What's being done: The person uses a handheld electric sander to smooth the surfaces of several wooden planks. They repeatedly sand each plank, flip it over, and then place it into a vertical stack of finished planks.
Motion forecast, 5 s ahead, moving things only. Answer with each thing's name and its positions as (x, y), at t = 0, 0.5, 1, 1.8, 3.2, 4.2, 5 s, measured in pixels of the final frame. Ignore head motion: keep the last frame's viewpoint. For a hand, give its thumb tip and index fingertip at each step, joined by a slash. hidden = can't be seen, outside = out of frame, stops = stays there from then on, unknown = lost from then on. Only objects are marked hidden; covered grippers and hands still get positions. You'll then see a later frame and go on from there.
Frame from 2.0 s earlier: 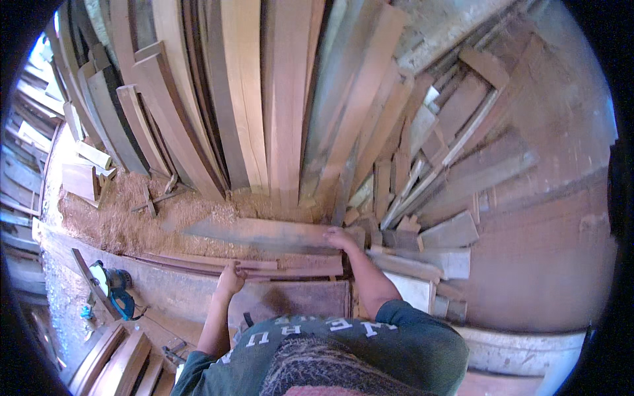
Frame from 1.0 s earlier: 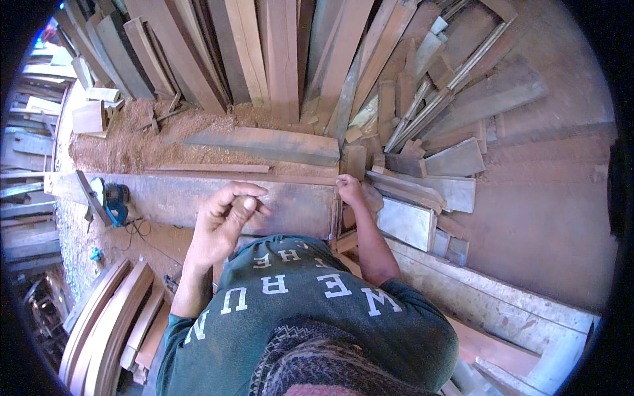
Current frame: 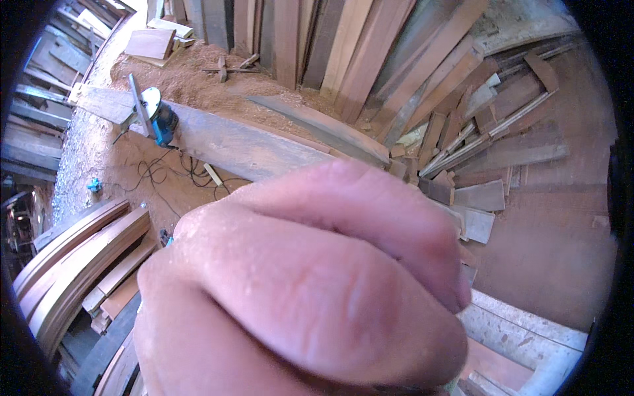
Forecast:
blue circular saw with wooden guide: (154, 116) (154, 116) (154, 116) (154, 116) (156, 111) (166, 196) (161, 190)
right hand: (387, 187)/(387, 189) (348, 185)/(348, 187) (333, 190)/(332, 187) (280, 178)/(279, 176) (159, 123)/(169, 114) (181, 208)/(188, 197) (163, 198)/(166, 188)

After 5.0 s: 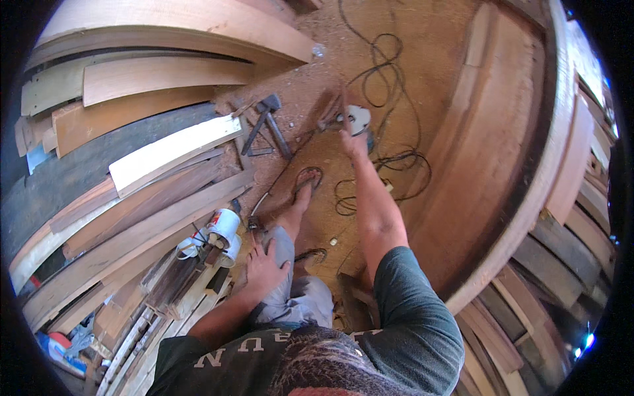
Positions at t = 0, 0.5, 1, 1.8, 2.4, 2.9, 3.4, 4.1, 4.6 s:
blue circular saw with wooden guide: (355, 123) (341, 121) (345, 128) stops
left hand: (287, 264)/(271, 239) (293, 264)/(276, 241) (289, 271)/(280, 253) (51, 147)/(55, 136) unknown
right hand: (340, 130)/(357, 124) (326, 148)/(340, 140) (368, 258)/(372, 251) (400, 234)/(402, 228) (410, 254)/(409, 251) (417, 239)/(418, 233) (416, 253)/(416, 248) (417, 244)/(418, 240) (423, 244)/(424, 235)

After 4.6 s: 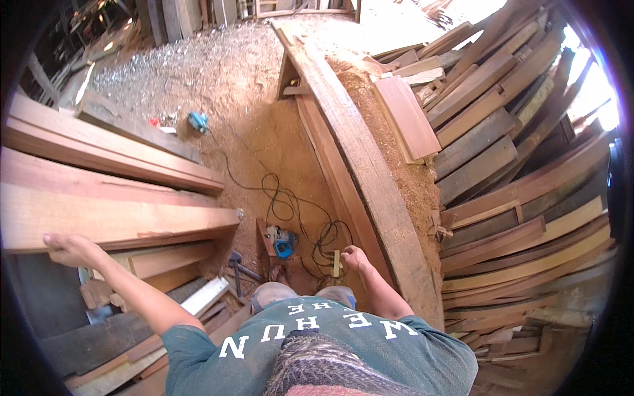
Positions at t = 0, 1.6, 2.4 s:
long pale wooden plank with mortise slots: (99, 218) (303, 89) (343, 208)
right hand: (344, 253)/(345, 251) (371, 272)/(378, 254) (397, 321)/(396, 326)

